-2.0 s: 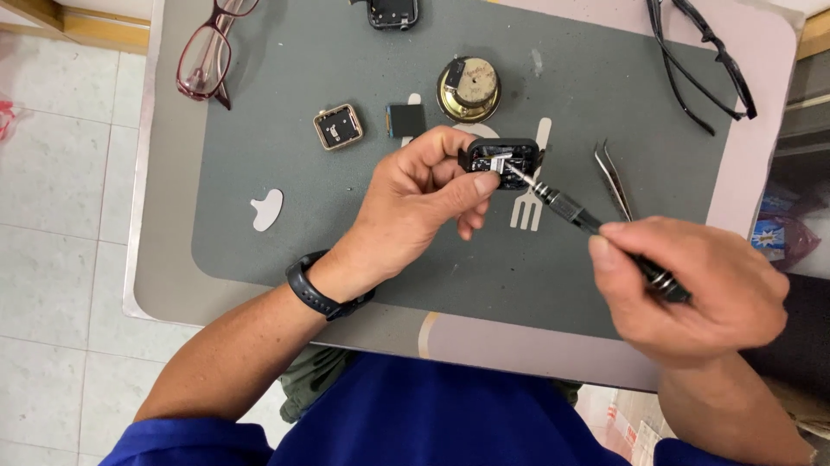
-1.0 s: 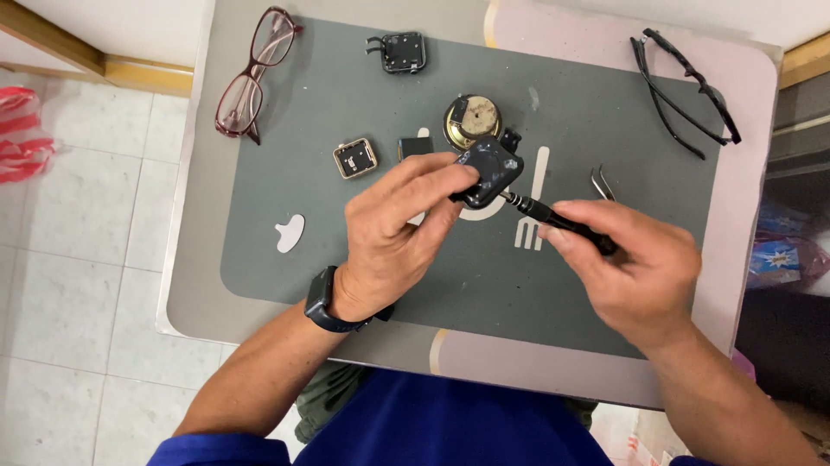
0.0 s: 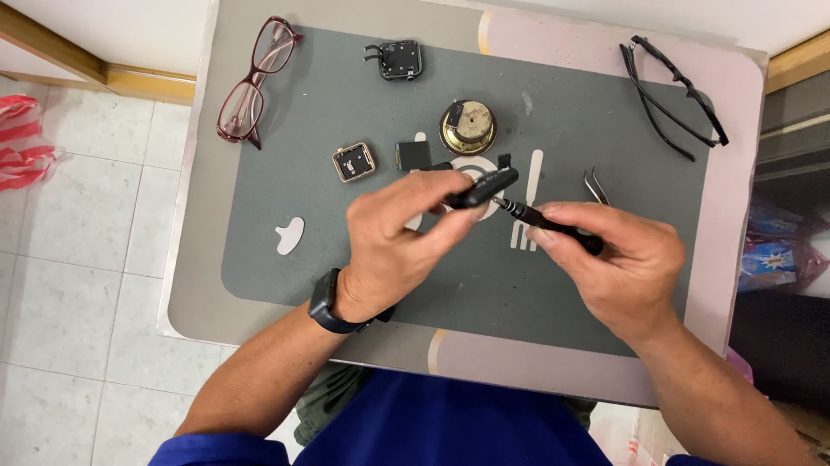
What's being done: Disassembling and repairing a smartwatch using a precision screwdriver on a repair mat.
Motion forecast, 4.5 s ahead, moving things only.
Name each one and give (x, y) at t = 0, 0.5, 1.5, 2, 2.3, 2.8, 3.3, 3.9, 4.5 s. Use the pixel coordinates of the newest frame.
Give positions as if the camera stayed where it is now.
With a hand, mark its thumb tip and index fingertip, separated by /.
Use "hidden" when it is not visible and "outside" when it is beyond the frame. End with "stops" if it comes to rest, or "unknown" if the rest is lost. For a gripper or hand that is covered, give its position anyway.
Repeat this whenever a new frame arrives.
black open smartwatch body: (485, 188) (475, 178) (482, 185) (476, 184) (478, 186) (478, 186) (488, 186) (497, 195) (502, 235)
black precision screwdriver: (547, 224) (540, 226) (528, 218) (531, 227) (536, 230) (531, 226) (603, 236) (570, 244) (629, 266)
left hand: (479, 202)/(468, 185) (467, 184)/(469, 178) (473, 194)/(478, 182) (478, 201)/(473, 184) (475, 198)/(468, 186) (473, 197)/(464, 189) (478, 192)/(487, 180) (485, 208)/(493, 185) (495, 248)/(473, 247)
right hand: (537, 232)/(552, 212) (546, 225)/(547, 223) (539, 214)/(535, 218) (524, 229)/(535, 218) (533, 231)/(546, 240) (539, 219)/(549, 252) (607, 238)/(618, 234) (573, 244)/(583, 243) (632, 263)/(635, 260)

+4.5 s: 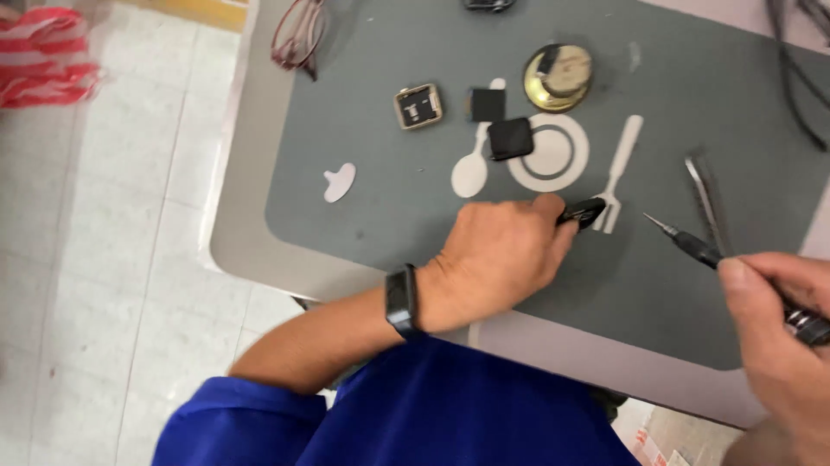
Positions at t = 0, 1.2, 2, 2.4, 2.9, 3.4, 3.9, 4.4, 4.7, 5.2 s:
black open smartwatch body: (582, 214) (559, 206) stops
black precision screwdriver: (726, 268) (673, 168) (480, 63) (472, 63) (462, 54) (433, 56) (444, 45) (427, 63) (435, 53) (436, 52)
left hand: (570, 226)/(542, 222) (421, 168)/(419, 169) (427, 132)/(412, 87) (427, 133)/(411, 93) stops
right hand: (733, 265)/(735, 261) (643, 137)/(670, 146) (459, 41)/(461, 17) (455, 42)/(454, 20) (436, 22)/(461, 32) (424, 58)/(396, 30) (412, 51)/(402, 30) (431, 65)/(375, 22) (423, 64)/(378, 9) (422, 68)/(379, 16)

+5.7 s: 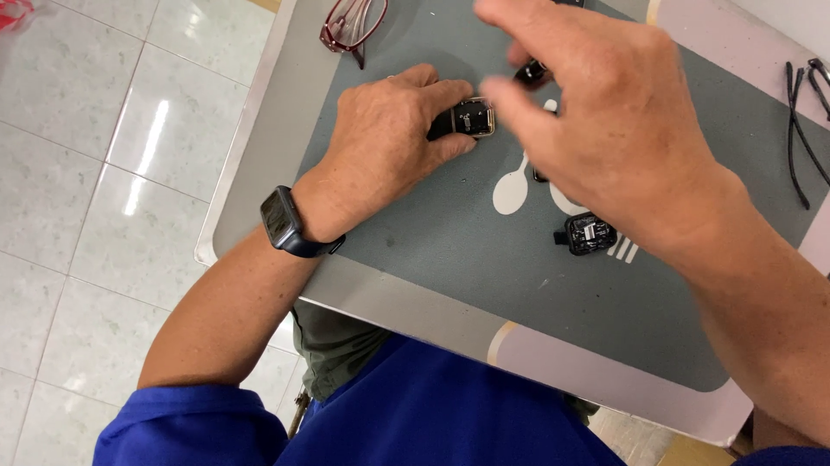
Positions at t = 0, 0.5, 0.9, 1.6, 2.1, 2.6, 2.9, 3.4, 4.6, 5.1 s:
black open smartwatch body: (590, 233) (590, 233) (590, 233) (590, 233) (627, 229) (681, 250) (682, 254) (680, 254) (819, 146) hidden
black precision screwdriver: (532, 73) (536, 72) (547, 83) (744, 257) (790, 297) outside outside (813, 335) outside (795, 286)
left hand: (467, 142)/(464, 102) (468, 143)/(463, 100) (470, 143)/(468, 99) (586, 259)/(571, 198) (613, 242)/(621, 204) (661, 265)/(677, 221) (662, 266)/(679, 228) (663, 274)/(673, 224) (752, 184)/(825, 86) unknown
right hand: (512, 83)/(472, 13) (507, 83)/outside (556, 75)/(523, 22) (728, 239)/(760, 204) (828, 313)/(807, 292) outside outside (800, 344)/outside outside outside/(821, 290)

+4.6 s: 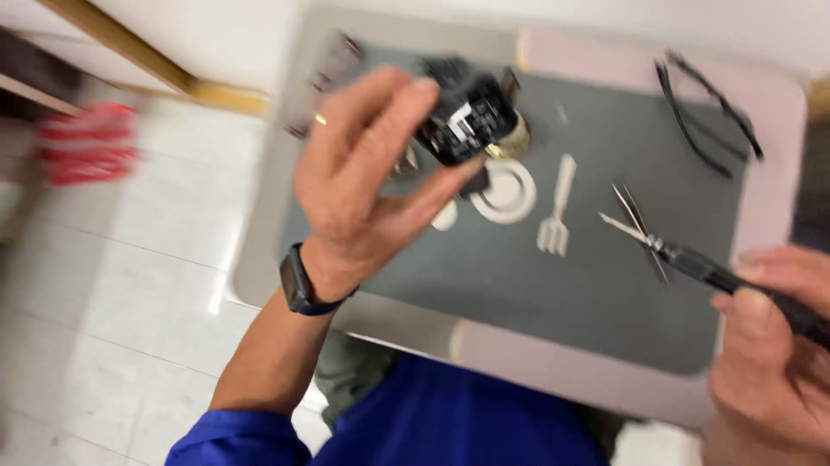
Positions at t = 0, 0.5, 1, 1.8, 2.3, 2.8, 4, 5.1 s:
black open smartwatch body: (467, 122) outside outside outside (514, 87) (531, 139) (517, 135) (526, 144)
black precision screwdriver: (720, 276) (690, 243) (709, 242) (688, 316) (481, 429) (783, 313) (664, 208) (666, 218)
left hand: (472, 153)/(425, 93) outside outside (416, 52)/outside (515, 134)/(481, 47) (534, 171)/(512, 110) (477, 138)/(549, 162) (488, 147)/(551, 173)
right hand: (756, 290)/(744, 273) (723, 249)/(718, 242) (753, 250)/(742, 238) (693, 328)/(714, 329) outside outside/(829, 319) (666, 220)/(784, 210) (668, 235)/(797, 224)

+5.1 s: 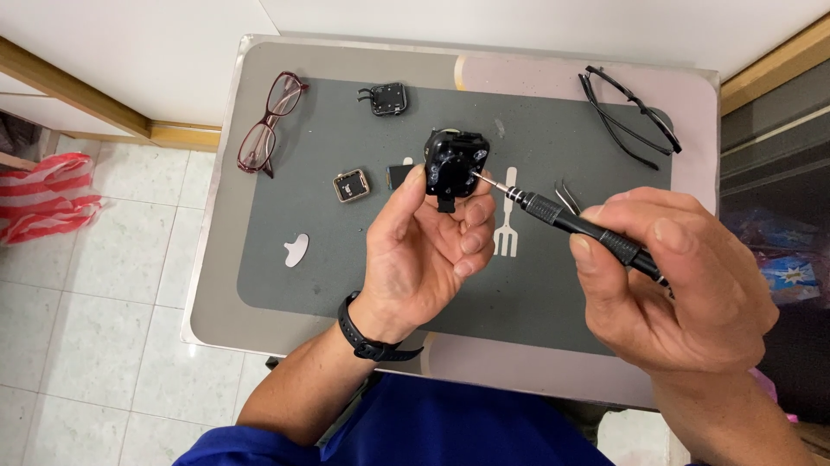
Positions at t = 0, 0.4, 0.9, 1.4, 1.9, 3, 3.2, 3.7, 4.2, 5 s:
black open smartwatch body: (455, 164) (460, 163) (465, 166) (466, 161) (474, 165) (481, 259) (492, 244) stops
black precision screwdriver: (575, 225) (576, 224) (573, 226) (584, 230) (583, 223) (625, 279) (620, 301) (594, 307) (596, 307) (574, 295)
left hand: (420, 170)/(482, 190) (423, 171)/(487, 188) (435, 185)/(489, 177) (434, 173)/(488, 175) (443, 179)/(487, 184) (471, 281)/(468, 238) (477, 278)/(463, 234) (490, 325)/(494, 320) (520, 289)/(516, 274) (487, 258)/(505, 266)
right hand: (585, 240)/(669, 224) (582, 232)/(604, 223) (583, 243)/(647, 242) (593, 243)/(625, 233) (590, 233)/(623, 220) (649, 277)/(712, 246) (639, 301)/(693, 270) (609, 309)/(660, 274) (613, 309)/(668, 278) (593, 300)/(624, 275)

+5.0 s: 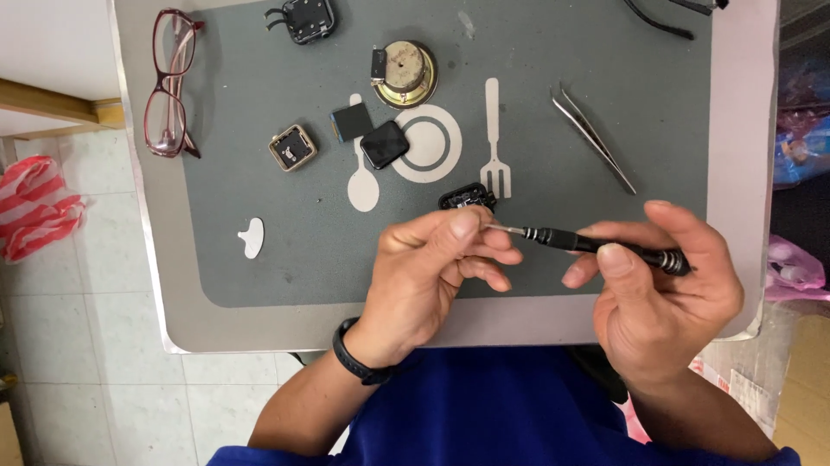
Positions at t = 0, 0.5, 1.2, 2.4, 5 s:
black precision screwdriver: (587, 245) (585, 260) (581, 262) (573, 244) (611, 37)
left hand: (469, 222)/(496, 225) (455, 206)/(481, 235) (459, 202)/(485, 231) (456, 197)/(489, 221) unknown
right hand: (613, 247)/(653, 210) (601, 260)/(660, 235) (593, 263)/(651, 241) (586, 245)/(621, 215) (620, 125)/(612, 93)

